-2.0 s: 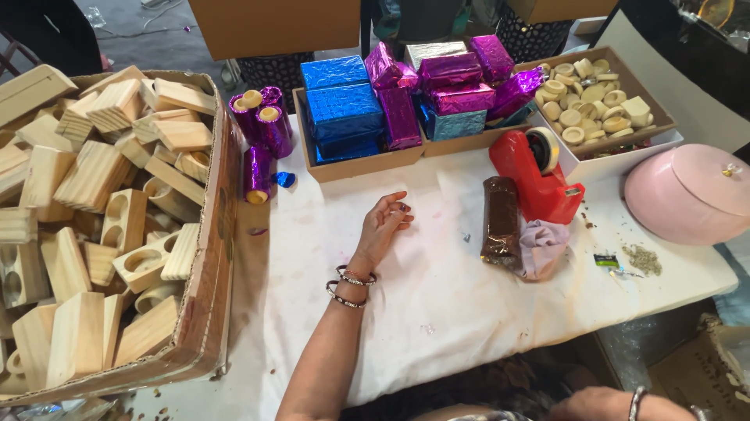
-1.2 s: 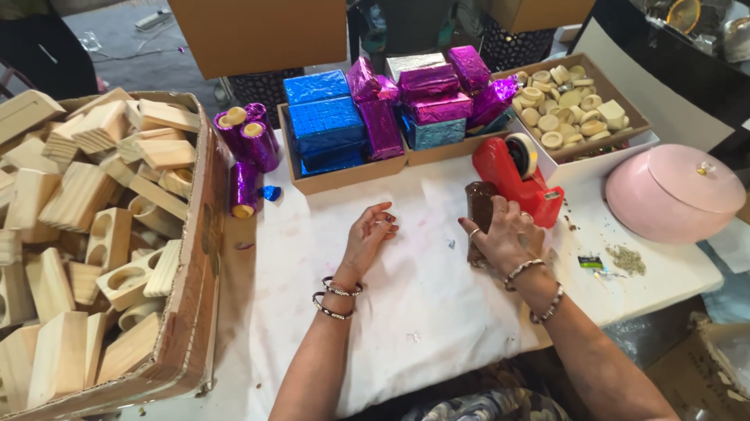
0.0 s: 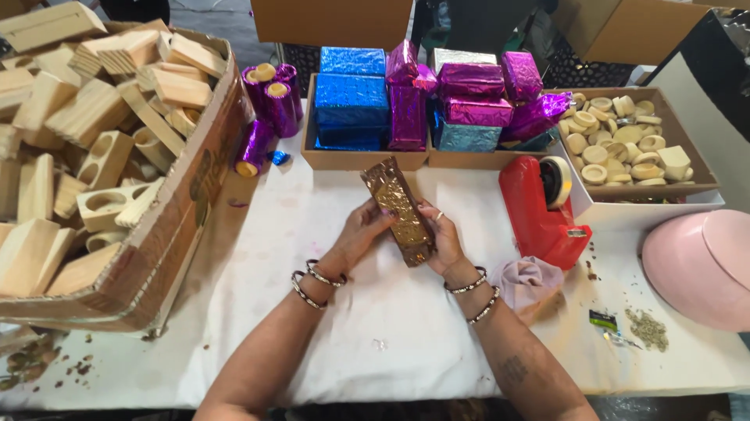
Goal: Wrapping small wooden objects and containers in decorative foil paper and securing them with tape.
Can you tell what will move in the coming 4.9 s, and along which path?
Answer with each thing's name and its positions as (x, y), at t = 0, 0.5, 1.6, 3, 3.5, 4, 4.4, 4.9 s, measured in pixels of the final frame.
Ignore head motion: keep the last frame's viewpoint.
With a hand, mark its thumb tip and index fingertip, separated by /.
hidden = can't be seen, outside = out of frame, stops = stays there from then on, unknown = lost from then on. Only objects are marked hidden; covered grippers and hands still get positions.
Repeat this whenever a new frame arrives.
wooden block wrapped in brown foil: (398, 212) (379, 202) (412, 223) (434, 193) (430, 193) (436, 187) (403, 204) (408, 209)
left hand: (393, 216)/(396, 198) (363, 187)/(376, 186) (405, 236)/(404, 205) (402, 232)/(388, 183) (403, 225)/(396, 190) (384, 208)/(377, 184) (398, 219)/(381, 192) (401, 222)/(389, 202)
right hand: (424, 208)/(404, 199) (405, 226)/(407, 194) (401, 230)/(409, 200) (439, 203)/(433, 192) (444, 200)/(432, 193) (426, 207)/(442, 183) (405, 224)/(422, 193) (410, 223)/(427, 202)

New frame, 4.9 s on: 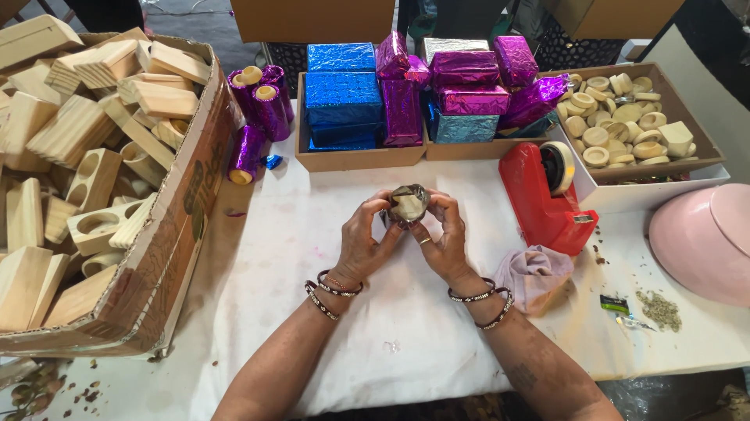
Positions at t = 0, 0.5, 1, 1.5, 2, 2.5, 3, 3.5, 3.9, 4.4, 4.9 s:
wooden block wrapped in brown foil: (407, 208) (402, 210) (402, 214) (414, 202) (420, 199) (414, 201) (430, 196) (439, 189) (410, 204) (400, 207) (398, 213)
left hand: (401, 222)/(387, 202) (399, 220)/(395, 208) (399, 231)/(384, 203) (409, 228)/(390, 213) (377, 210)/(378, 212) (377, 211)/(379, 209) (411, 231)/(390, 185) (384, 208)/(381, 190) (401, 220)/(383, 200) (398, 219)/(390, 200) (399, 216)/(376, 200)
right hand: (410, 222)/(426, 199) (410, 225)/(415, 206) (407, 227)/(414, 198) (422, 218)/(415, 197) (425, 212)/(421, 189) (418, 215)/(415, 190) (445, 194)/(442, 181) (443, 195)/(451, 180) (407, 222)/(426, 189) (410, 219)/(416, 200) (411, 219)/(413, 208)

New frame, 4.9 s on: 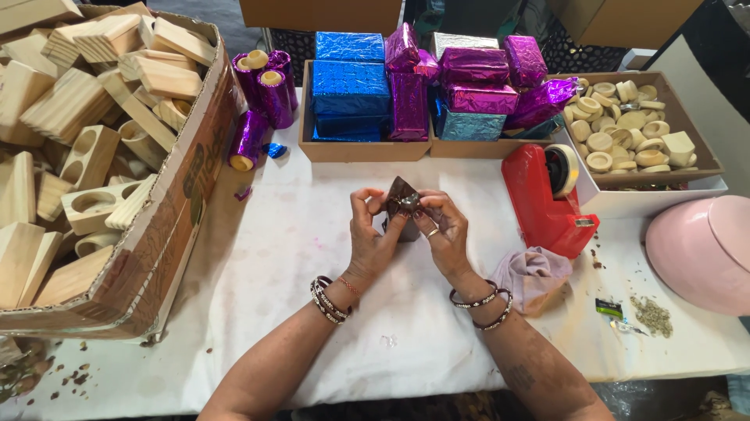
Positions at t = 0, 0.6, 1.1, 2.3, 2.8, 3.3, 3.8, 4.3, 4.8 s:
wooden block wrapped in brown foil: (404, 208) (407, 206) (412, 208) (410, 216) (408, 216) (411, 209) (414, 214) (425, 196) (443, 190)
left hand: (406, 211)/(383, 194) (409, 216)/(389, 200) (410, 217)/(403, 207) (380, 216)/(400, 209) (378, 219)/(382, 204) (398, 224)/(407, 213) (394, 222)/(382, 182) (412, 230)/(400, 190) (394, 216)/(393, 190)
right hand: (417, 215)/(419, 205) (423, 217)/(432, 202) (422, 222)/(430, 204) (416, 237)/(413, 204) (418, 234)/(417, 202) (418, 226)/(414, 205) (421, 225)/(427, 199) (437, 217)/(438, 183) (467, 187)/(461, 176)

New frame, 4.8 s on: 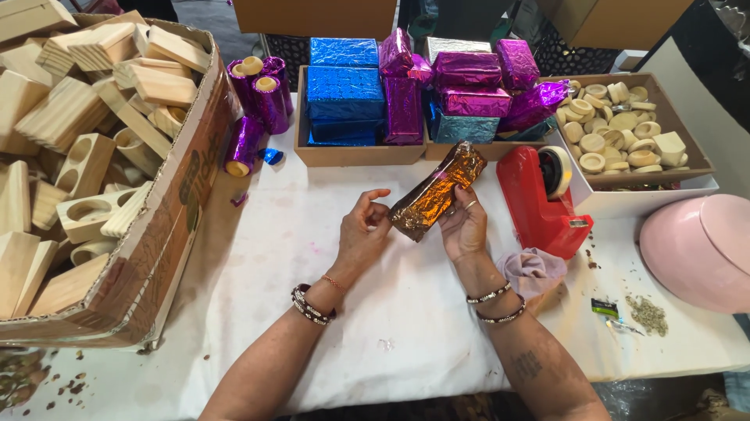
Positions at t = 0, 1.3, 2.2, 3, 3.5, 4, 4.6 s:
wooden block wrapped in brown foil: (438, 192) (416, 207) (407, 203) (411, 211) (401, 213) stops
left hand: (390, 218)/(388, 192) (410, 229)/(394, 188) (401, 214)/(394, 193) (409, 229)/(400, 198) (402, 231)/(409, 204) (400, 227)/(403, 199) (400, 224)/(400, 196)
right hand: (462, 188)/(455, 178) (425, 216)/(431, 187) (413, 219)/(429, 196) (435, 214)/(444, 188) (431, 212)/(444, 188) (440, 211)/(449, 190) (443, 208)/(450, 191)

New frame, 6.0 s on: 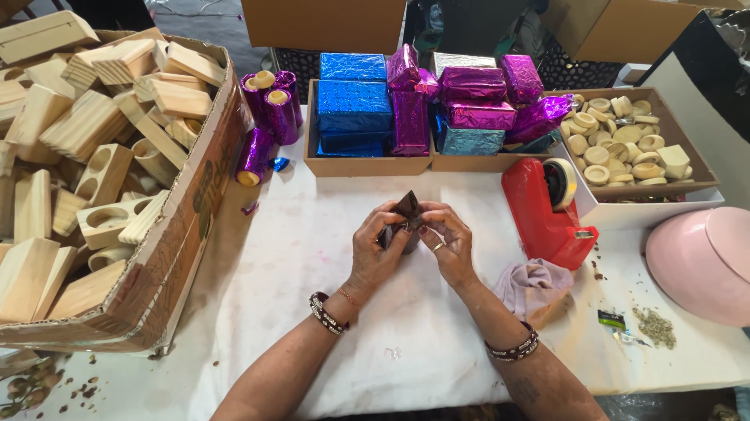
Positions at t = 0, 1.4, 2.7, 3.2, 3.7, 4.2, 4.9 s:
wooden block wrapped in brown foil: (405, 221) (404, 226) (422, 247) (388, 218) (398, 252) (412, 224) (406, 228)
left hand: (407, 228)/(401, 219) (402, 223)/(405, 212) (411, 247)/(419, 230) (383, 209)/(390, 196) (392, 225)/(418, 239) (386, 216)/(398, 206) (398, 237)/(387, 196)
right hand: (421, 230)/(422, 221) (411, 227)/(412, 209) (430, 232)/(402, 236) (440, 206)/(422, 205) (425, 242)/(402, 211) (425, 228)/(422, 202) (414, 239)/(417, 205)

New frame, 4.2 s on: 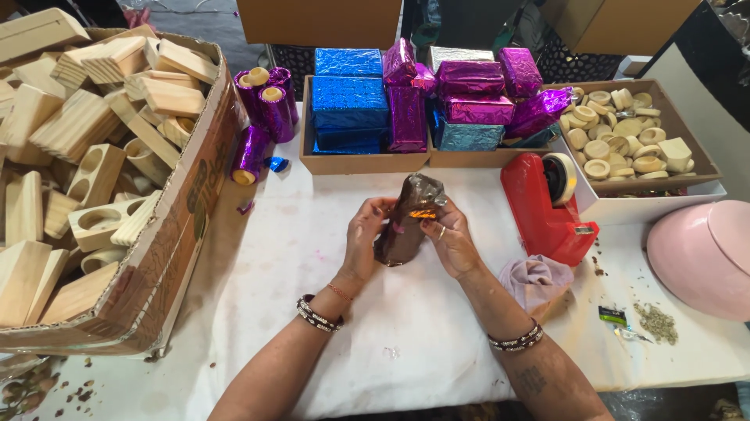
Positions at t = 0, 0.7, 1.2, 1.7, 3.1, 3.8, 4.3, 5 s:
left hand: (383, 212)/(395, 202) (395, 234)/(383, 192) (372, 228)/(378, 227) (396, 230)/(381, 194) (403, 222)/(382, 204) (404, 241)/(400, 211) (391, 242)/(397, 221) (398, 225)/(387, 196)
right hand: (423, 224)/(420, 197) (412, 235)/(414, 200) (410, 251)/(405, 216) (413, 241)/(411, 203) (416, 228)/(421, 198) (414, 247)/(404, 209) (414, 251)/(409, 214) (410, 241)/(409, 198)

